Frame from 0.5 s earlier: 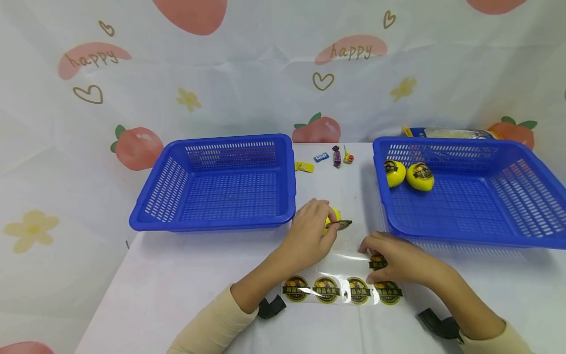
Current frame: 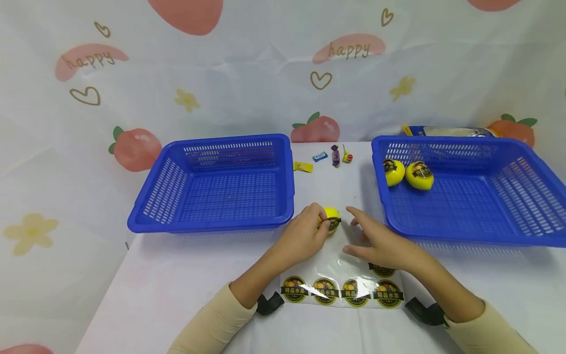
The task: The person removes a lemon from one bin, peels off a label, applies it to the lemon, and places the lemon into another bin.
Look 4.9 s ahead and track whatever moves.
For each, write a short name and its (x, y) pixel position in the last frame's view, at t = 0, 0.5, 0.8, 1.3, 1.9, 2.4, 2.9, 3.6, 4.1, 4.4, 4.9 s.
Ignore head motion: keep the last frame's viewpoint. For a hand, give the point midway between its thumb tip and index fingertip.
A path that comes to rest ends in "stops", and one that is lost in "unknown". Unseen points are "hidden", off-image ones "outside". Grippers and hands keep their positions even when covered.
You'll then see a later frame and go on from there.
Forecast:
yellow lemon: (328, 220) (336, 232) (333, 232) (330, 234) (331, 234) (331, 233) (331, 233) (333, 232) (333, 237) stops
right hand: (344, 231) (330, 232) (330, 237) (327, 236) (328, 236) (328, 237) (328, 237) (332, 237) (333, 228) (335, 230) (338, 232)

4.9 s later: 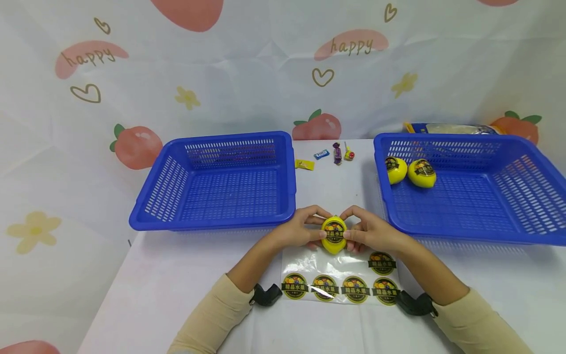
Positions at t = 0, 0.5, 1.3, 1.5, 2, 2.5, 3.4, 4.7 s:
left hand: (327, 229) (325, 230) (326, 228) (327, 226) (299, 189) stops
right hand: (339, 230) (341, 231) (331, 231) (330, 232) (328, 237) (330, 239) (325, 236) (327, 241)

